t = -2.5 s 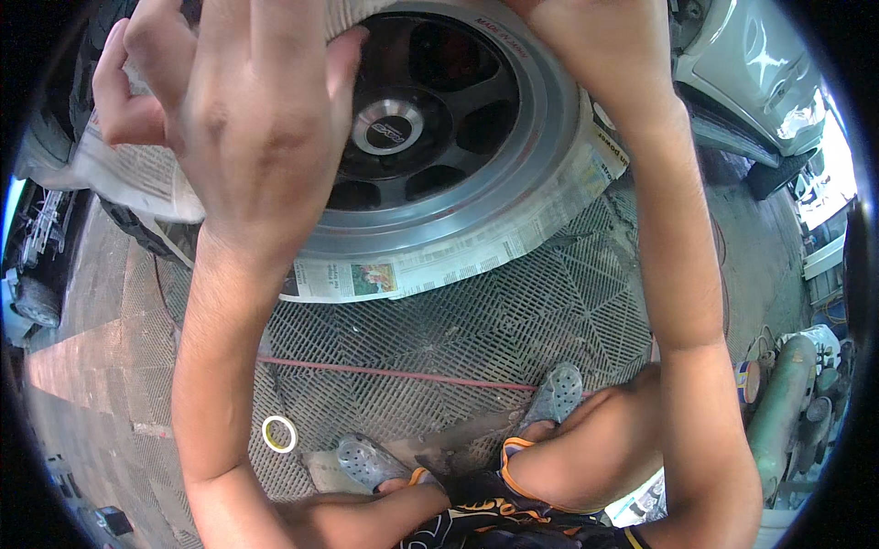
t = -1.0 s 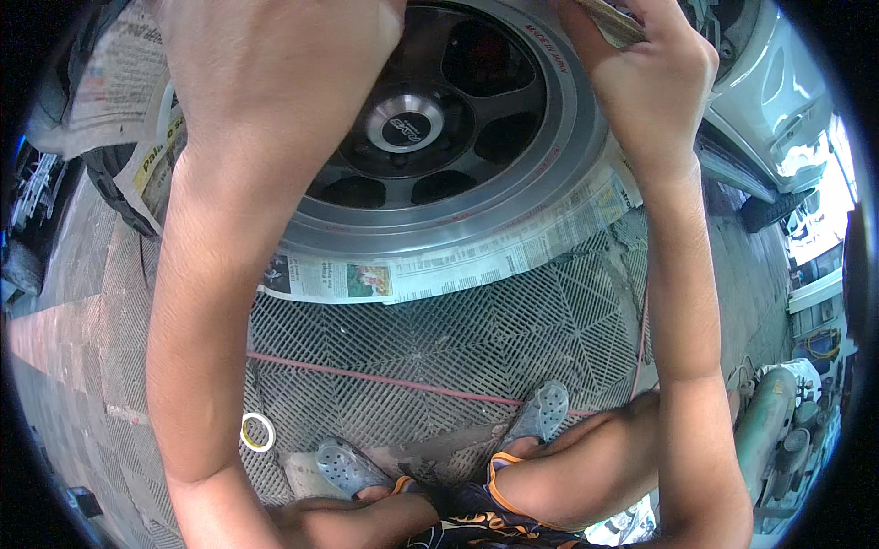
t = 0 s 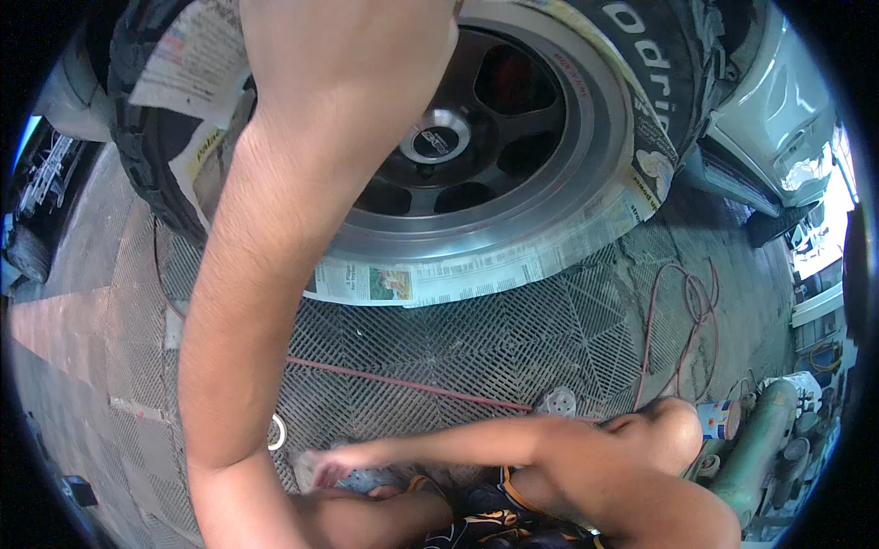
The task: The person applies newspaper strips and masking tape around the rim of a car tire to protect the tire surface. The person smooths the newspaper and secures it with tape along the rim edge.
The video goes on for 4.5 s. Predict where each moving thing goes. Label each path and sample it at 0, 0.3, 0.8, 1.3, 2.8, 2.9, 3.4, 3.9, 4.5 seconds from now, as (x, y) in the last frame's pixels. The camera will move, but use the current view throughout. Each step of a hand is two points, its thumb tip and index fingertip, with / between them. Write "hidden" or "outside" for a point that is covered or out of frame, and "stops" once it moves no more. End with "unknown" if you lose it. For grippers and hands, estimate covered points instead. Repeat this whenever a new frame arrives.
newspaper strip: (199, 58) (206, 63) (216, 80) (221, 75) (429, 28) (426, 30) (423, 28) (424, 33) (423, 37)
left hand: outside outside outside outside (312, 68)/(321, 34) (309, 61)/(320, 33) (299, 49)/(311, 22) (303, 51)/(310, 30) (304, 59)/(305, 32)
right hand: (309, 451)/(315, 476) (338, 503)/(347, 514) (524, 95)/(528, 70) (539, 67)/(535, 40) (501, 57)/(467, 20) (492, 59)/(452, 26) (472, 62)/(431, 33) (476, 66)/(446, 40) (538, 34)/(491, 24)

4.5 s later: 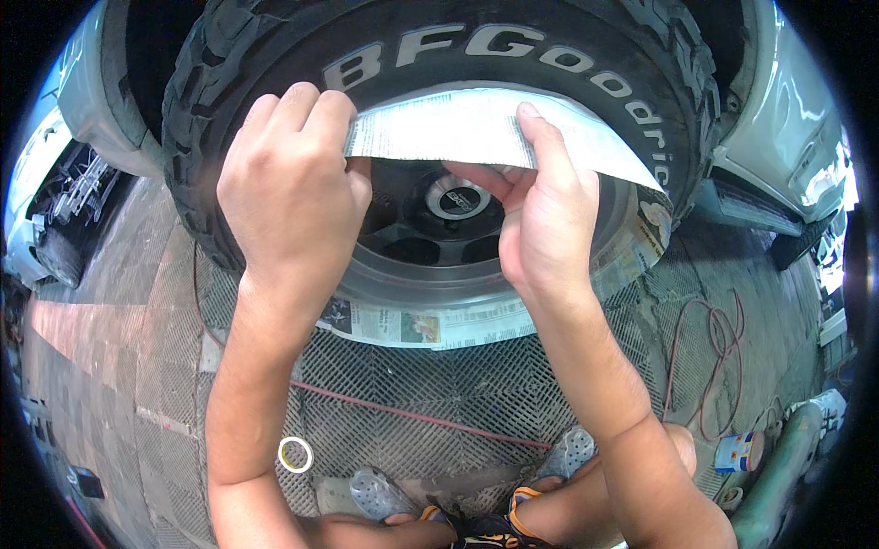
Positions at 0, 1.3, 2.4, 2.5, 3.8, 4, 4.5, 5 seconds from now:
newspaper strip: (437, 125) (439, 123) (411, 99) (422, 93) (340, 61) (325, 59) (318, 37) (317, 20)
left hand: (339, 141)/(339, 122) (343, 141)/(343, 119) (304, 142)/(307, 122) (302, 140)/(300, 120) (280, 143)/(260, 142) (279, 143)/(263, 127) (282, 137)/(259, 116) (268, 134)/(248, 116)
right hand: (533, 114)/(495, 104) (546, 122)/(518, 104) (611, 118)/(550, 87) (589, 130)/(526, 88) (438, 347)/(405, 348) (310, 245)/(300, 239) (268, 186)/(254, 183) (263, 191)/(255, 187)

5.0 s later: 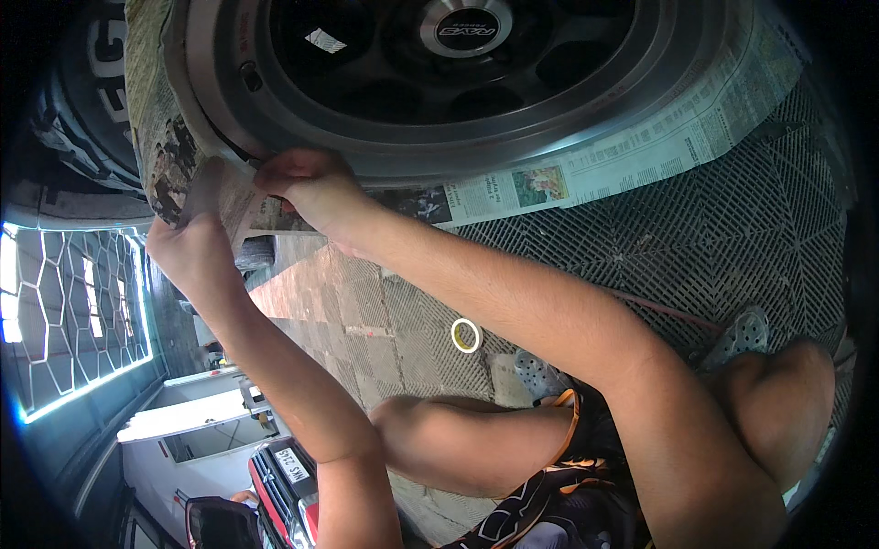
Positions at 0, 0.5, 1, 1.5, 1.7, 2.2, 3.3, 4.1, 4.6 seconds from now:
newspaper strip: (155, 89) (154, 86) (151, 83) (141, 75) (136, 74) (133, 71) (122, 72) (120, 72) (128, 66)
left hand: (208, 168)/(198, 163) (214, 165)/(202, 160) (219, 164)/(198, 158) (218, 160)/(201, 154) (216, 160)/(199, 155) (221, 157)/(202, 155) (230, 155)/(206, 160) (227, 158)/(215, 166) (236, 165)/(223, 167)
right hand: (254, 184)/(254, 181) (250, 169)/(250, 171) (254, 169)/(252, 176) (263, 168)/(258, 169) (261, 167)/(257, 171) (263, 168)/(259, 179) (264, 172)/(263, 173) (268, 171)/(265, 177) (244, 179)/(238, 139)

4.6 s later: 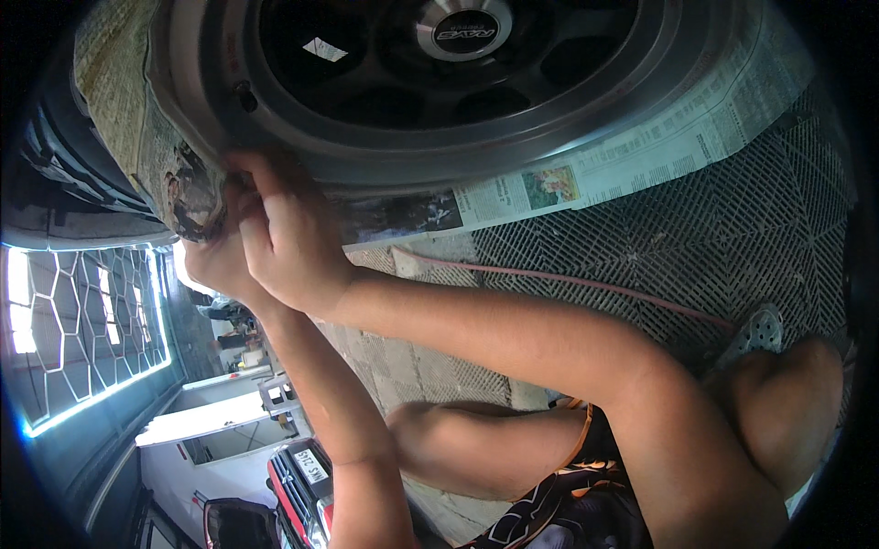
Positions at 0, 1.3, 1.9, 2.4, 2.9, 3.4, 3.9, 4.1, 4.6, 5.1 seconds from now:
newspaper strip: (124, 93) outside outside outside outside (187, 55) (189, 99) (188, 109) (181, 104) (172, 108)
left hand: (241, 181)/(230, 183) (247, 191)/(233, 190) (243, 178)/(233, 187) (240, 104)/(177, 65) (234, 75)/(199, 70) (241, 175)/(221, 165) (241, 187)/(231, 183) (237, 187)/(227, 184) (238, 185)/(226, 185) (232, 182)/(213, 181)
right hand: (249, 197)/(240, 158) (202, 148)/(174, 106) outside (123, 195)/(155, 59) (109, 170)/outside (199, 252)/(204, 132) (295, 205)/(287, 174) (295, 194)/(288, 196) (267, 185)/(269, 188) (268, 183)/(266, 185)

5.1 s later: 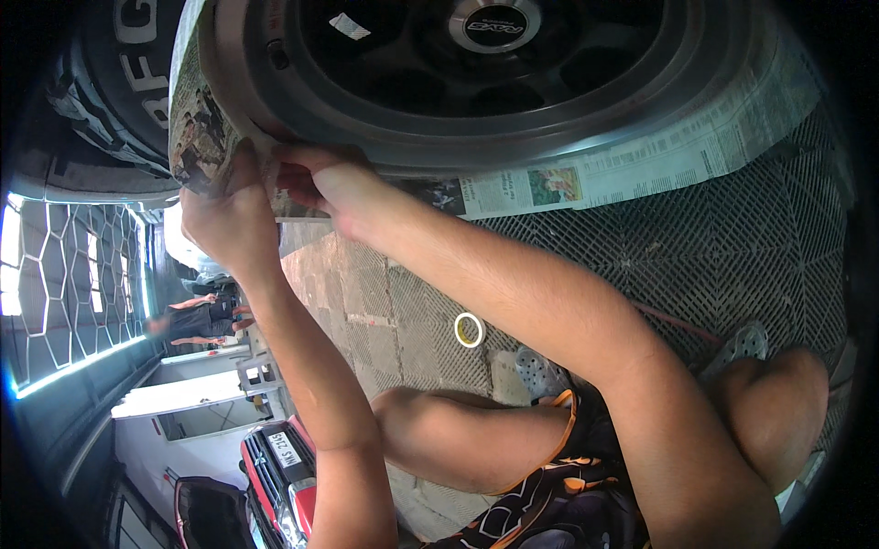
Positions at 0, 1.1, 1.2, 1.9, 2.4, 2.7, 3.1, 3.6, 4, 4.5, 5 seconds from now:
newspaper strip: (194, 62) (177, 71) (178, 70) (182, 65) (170, 59) (164, 56) (161, 56) (158, 51) (166, 53) (186, 60) (200, 56)
left hand: (244, 143)/(224, 140) (251, 142)/(224, 145) (252, 143)/(224, 146) (253, 137)/(225, 141) (252, 136)/(228, 140) (251, 135)/(226, 140) (252, 135)/(228, 140) (254, 134)/(228, 140) (260, 142)/(235, 143) (256, 157)/(244, 157) (264, 153)/(250, 154)
right hand: (279, 149)/(276, 152) (278, 154)/(275, 161) (277, 153)/(274, 160) (280, 150)/(279, 156) (274, 143)/(275, 155) (281, 151)/(282, 154) (279, 150)/(284, 149) (277, 147)/(281, 149) (274, 141)/(273, 150) (280, 145)/(275, 151) (294, 150)/(293, 139)

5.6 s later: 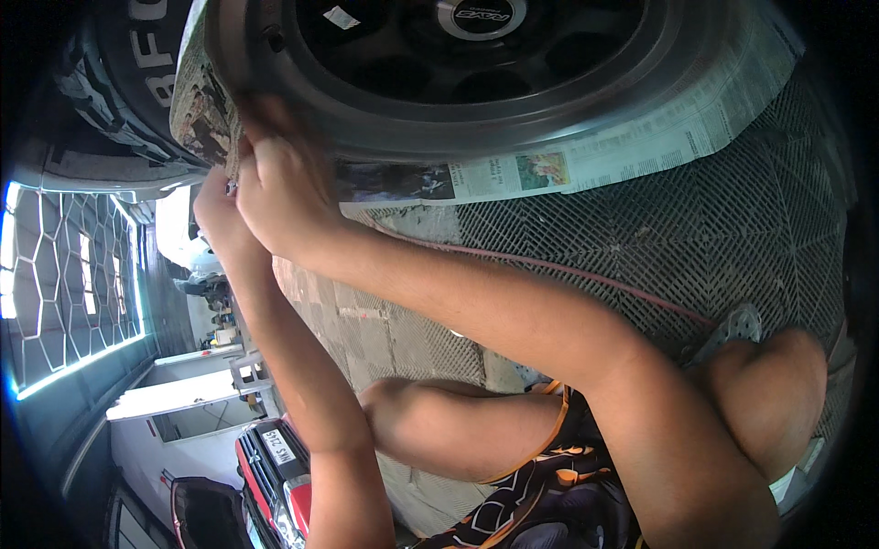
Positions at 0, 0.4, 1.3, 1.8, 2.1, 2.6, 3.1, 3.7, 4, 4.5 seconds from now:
newspaper strip: (198, 62) (201, 60) (218, 22) (209, 29) (212, 22) (216, 14) (215, 11) outside (180, 10) (235, 23)
left hand: (258, 165)/(248, 160) (254, 162)/(248, 153) (231, 157)/(219, 144) (227, 141)/(215, 141) (236, 124)/(222, 131) (232, 135)/(214, 130) (229, 124)/(207, 119) (187, 119)/(173, 120) (177, 117)/(164, 120) (243, 125)/(225, 120)
right hand: (254, 151)/(250, 115) (285, 166)/(274, 119) (216, 80)/(214, 86) outside/(177, 15) outside (257, 119)/(234, 89) (221, 13)/(218, 10) (431, 138)/(414, 118) outside (280, 90)/(278, 73)

